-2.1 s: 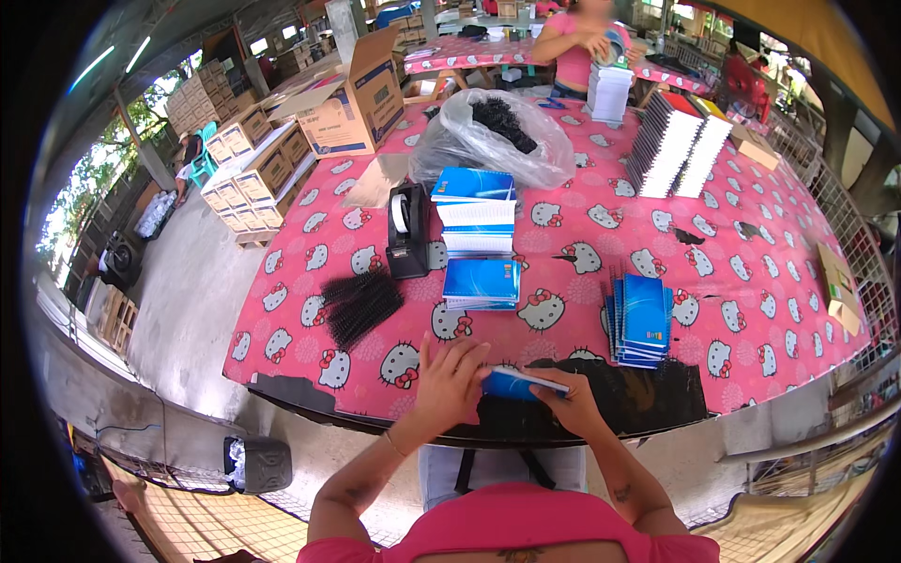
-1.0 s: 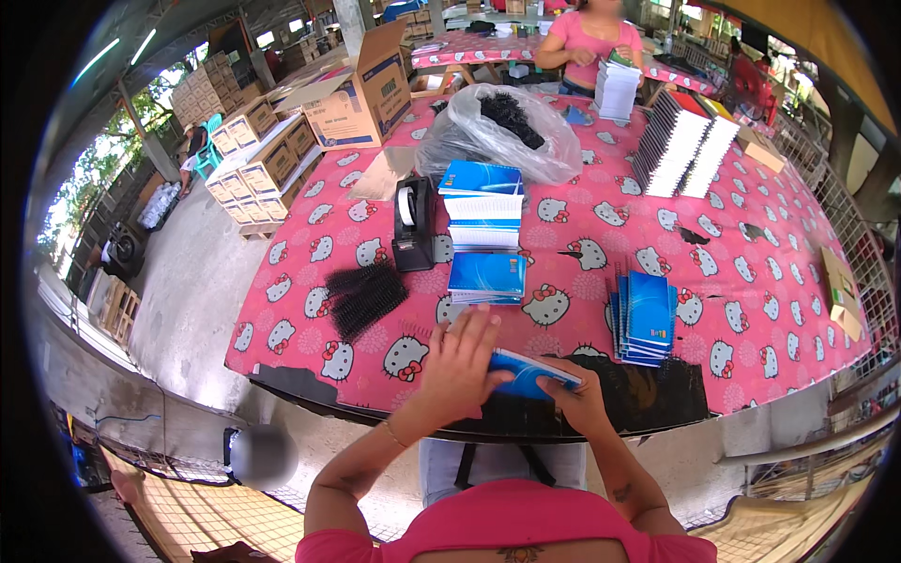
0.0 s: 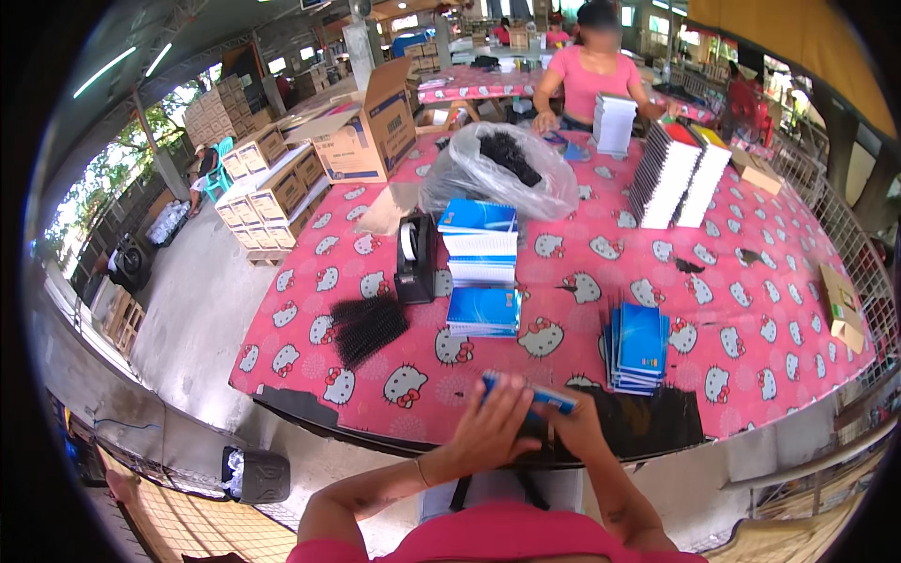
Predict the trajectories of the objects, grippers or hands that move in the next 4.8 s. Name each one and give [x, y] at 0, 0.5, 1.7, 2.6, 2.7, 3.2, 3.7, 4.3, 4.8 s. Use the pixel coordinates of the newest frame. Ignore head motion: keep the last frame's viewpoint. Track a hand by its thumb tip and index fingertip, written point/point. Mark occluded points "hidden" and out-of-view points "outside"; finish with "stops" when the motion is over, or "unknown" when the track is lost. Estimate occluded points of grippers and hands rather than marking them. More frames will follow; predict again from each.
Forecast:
blue notebook: [528, 401] [525, 403] [511, 405] [533, 411] [530, 410] [533, 414] [639, 333] stops
blue notebook: [483, 307] [483, 307] [483, 307] [483, 307] [483, 307] [483, 307] [486, 307] [534, 392] [530, 389]
black spiral binding coil: [521, 384] [520, 397] [509, 394] [517, 401] [513, 400] [530, 402] [615, 333] stops
left hand: [539, 443]/[525, 389] [532, 418]/[527, 377] [536, 432]/[537, 404] [537, 410]/[533, 399] [536, 410]/[534, 399] [534, 414]/[537, 398] [477, 334]/[491, 318] [390, 341]/[386, 325] [407, 354]/[401, 349]
right hand: [540, 405]/[536, 386] [526, 410]/[521, 398] [523, 418]/[521, 400] [547, 416]/[549, 404] [556, 410]/[554, 401] [557, 400]/[565, 384] [648, 343]/[677, 313] [549, 402]/[557, 382] [541, 397]/[546, 375]

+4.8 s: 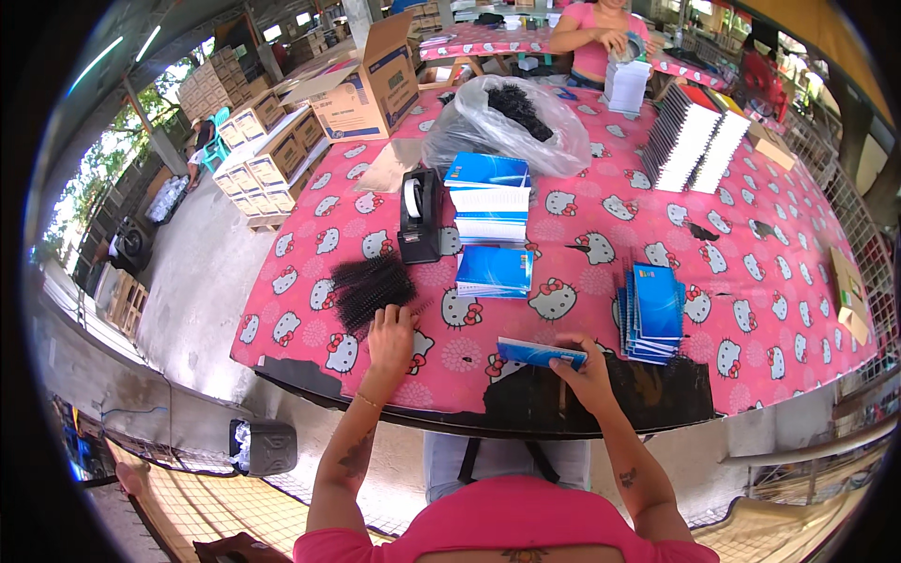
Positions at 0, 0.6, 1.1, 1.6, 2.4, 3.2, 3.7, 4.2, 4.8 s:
blue notebook: [541, 355] [540, 358] [541, 357] [538, 362] [526, 359] [529, 363] [538, 366] [524, 362] [540, 369]
black spiral binding coil: [398, 312] [458, 331] [479, 341] [493, 339] [513, 333] [521, 346] [534, 355] [524, 352] [537, 351]
left hand: [410, 318]/[405, 313] [473, 342]/[474, 326] [486, 347]/[490, 335] [500, 351]/[501, 332] [526, 394]/[508, 338] [535, 396]/[526, 350] [552, 397]/[540, 342] [552, 391]/[555, 352] [552, 362]/[555, 351]
right hand: [552, 364]/[557, 341] [552, 365]/[547, 351] [553, 366]/[548, 350] [550, 371]/[545, 355] [535, 366]/[533, 348] [544, 367]/[540, 353] [544, 372]/[539, 358] [542, 376]/[537, 356] [576, 366]/[575, 359]

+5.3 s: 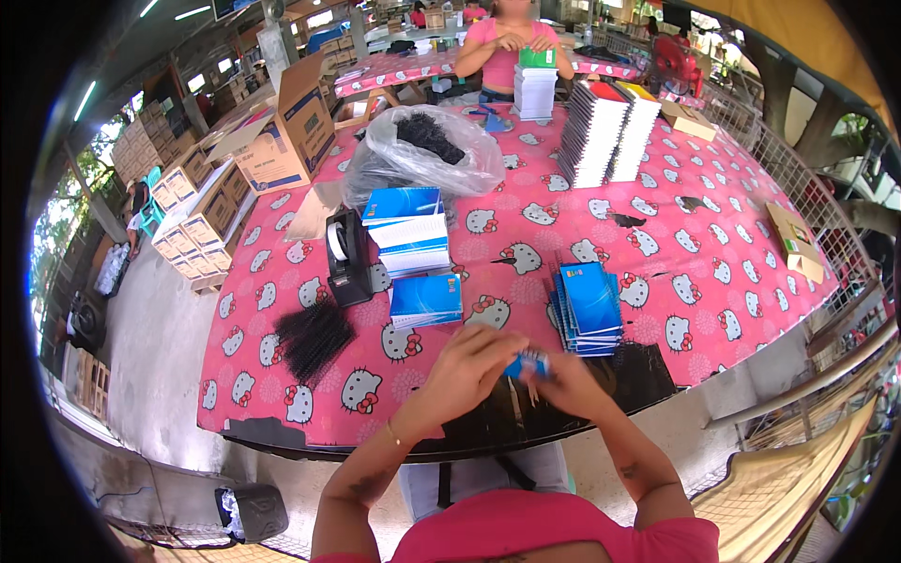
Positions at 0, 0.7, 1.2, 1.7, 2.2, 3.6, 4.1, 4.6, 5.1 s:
blue notebook: [512, 366] [600, 291] stops
blue notebook: [425, 296] [423, 298] [490, 365] [497, 360] [496, 359] [493, 370] [491, 381] [489, 374] [498, 376]
black spiral binding coil: [507, 353] [578, 292] stops
black spiral binding coil: hidden hidden hidden hidden [341, 342] [447, 355] [453, 367] [459, 347] [480, 354]
left hand: [506, 362]/[514, 342] [425, 337]/[432, 311] [465, 369]/[455, 339] [349, 345]/[339, 336] [367, 347]/[361, 339] [452, 365]/[452, 352] [457, 372]/[453, 360] [477, 382]/[444, 336] [491, 403]/[458, 343]
right hand: [533, 380]/[524, 351] [508, 373]/[512, 329] [500, 367]/[505, 352] [509, 365]/[502, 348] [506, 368]/[498, 350] [503, 373]/[494, 355] [502, 382]/[493, 367] stops

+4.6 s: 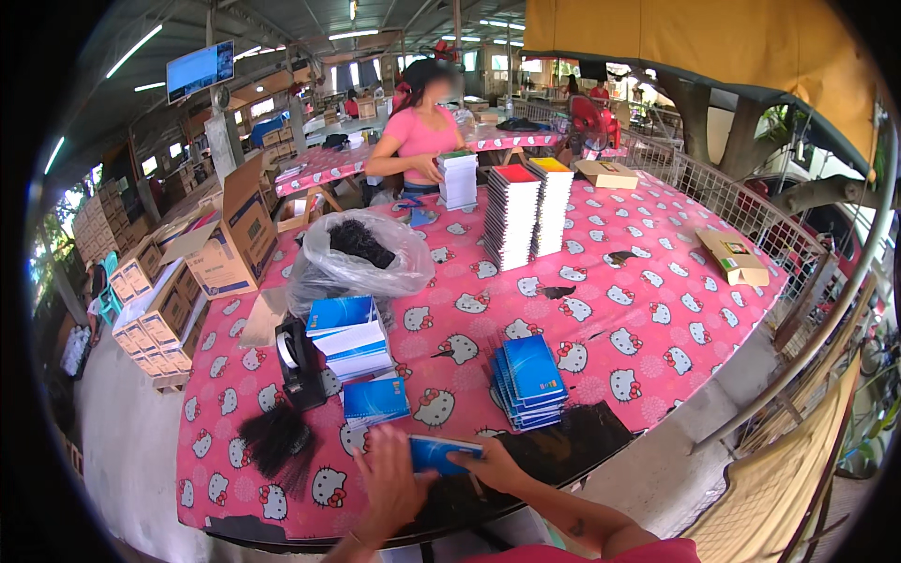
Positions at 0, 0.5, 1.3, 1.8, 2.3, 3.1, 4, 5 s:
blue notebook: [443, 456] [450, 458] [442, 457] [450, 462] [452, 457] [458, 456] [534, 365] [534, 365]
blue notebook: [374, 398] [374, 398] [374, 398] [374, 398] [374, 398] [374, 398] [407, 420] [450, 449]
black spiral binding coil: [411, 436] [430, 441] [434, 446] [445, 454] [445, 452] [454, 450] [512, 370] [512, 370]
left hand: [435, 465]/[397, 428] [451, 481]/[410, 433] [481, 494]/[454, 446] [458, 466]/[452, 440] [459, 459]/[456, 444] [463, 460]/[458, 448] [405, 429]/[409, 412] [313, 446]/[307, 438]
right hand: [450, 456]/[444, 443] [453, 459]/[444, 449] [453, 465]/[443, 452] [454, 465]/[447, 452] [455, 466]/[448, 448] [479, 450]/[481, 441] [479, 424]/[484, 378] [460, 451]/[454, 438]

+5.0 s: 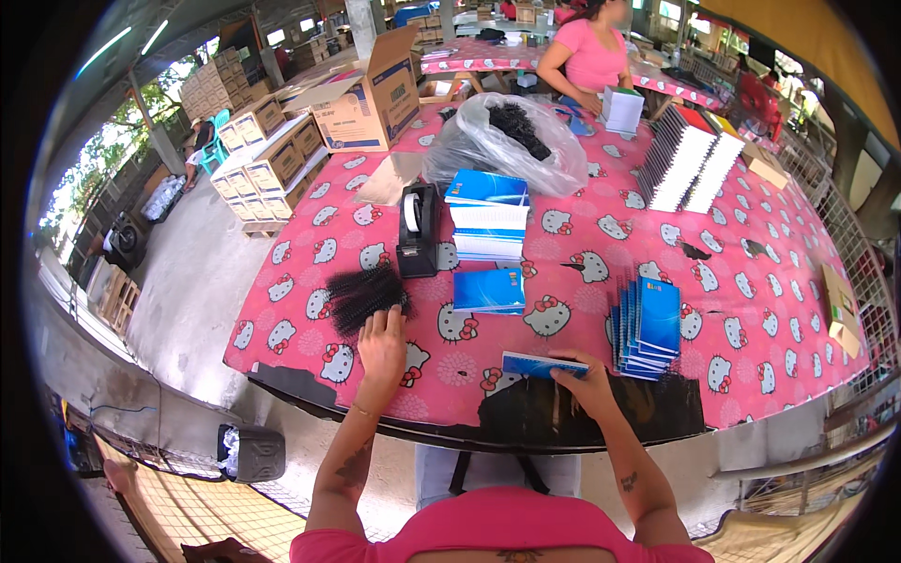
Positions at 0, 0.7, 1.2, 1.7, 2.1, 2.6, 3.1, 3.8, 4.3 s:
blue notebook: [545, 367] [546, 364] [542, 372] [544, 374] [542, 377] [539, 376] [537, 372] [513, 376] [499, 391]
black spiral binding coil: [391, 311] [480, 350] [490, 348] [501, 353] [500, 352] [518, 349] [529, 356] [503, 353] [487, 369]
left hand: [402, 320]/[398, 309] [491, 357]/[493, 343] [499, 359]/[498, 346] [511, 364]/[508, 353] [510, 363]/[506, 350] [529, 366]/[513, 315] [533, 385]/[518, 330] unknown
right hand: [552, 373]/[551, 357] [552, 371]/[549, 355] [552, 377]/[548, 362] [551, 380]/[547, 365] [552, 381]/[548, 367] [545, 373]/[543, 358] [535, 372]/[533, 357] [522, 378]/[520, 365] [509, 394]/[506, 380]

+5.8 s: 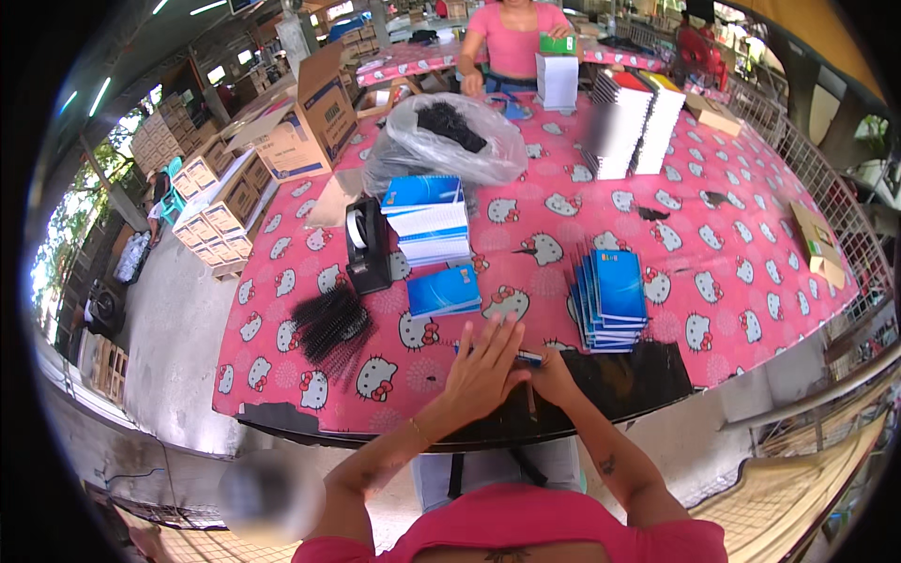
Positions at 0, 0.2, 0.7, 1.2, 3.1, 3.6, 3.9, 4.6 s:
blue notebook: [507, 359] [500, 361] [501, 361] [509, 364] [616, 285] stops
blue notebook: [443, 290] [443, 290] [443, 290] [443, 290] [504, 356] stops
black spiral binding coil: [496, 350] [495, 350] [492, 353] [502, 353] [593, 285] stops
black spiral binding coil: hidden hidden hidden hidden hidden hidden [343, 329] [448, 350]
left hand: [526, 387]/[519, 338] [522, 392]/[518, 348] [520, 364]/[523, 345] [522, 365]/[519, 351] [487, 362]/[494, 340] [352, 338]/[343, 326] [357, 336]/[351, 327] [455, 358]/[458, 348]
right hand: [513, 364]/[506, 354] [512, 362]/[507, 356] [507, 367]/[506, 358] [536, 362]/[532, 351] [512, 362]/[516, 339] [519, 363]/[515, 345] [517, 368]/[511, 348] [519, 367]/[515, 353]

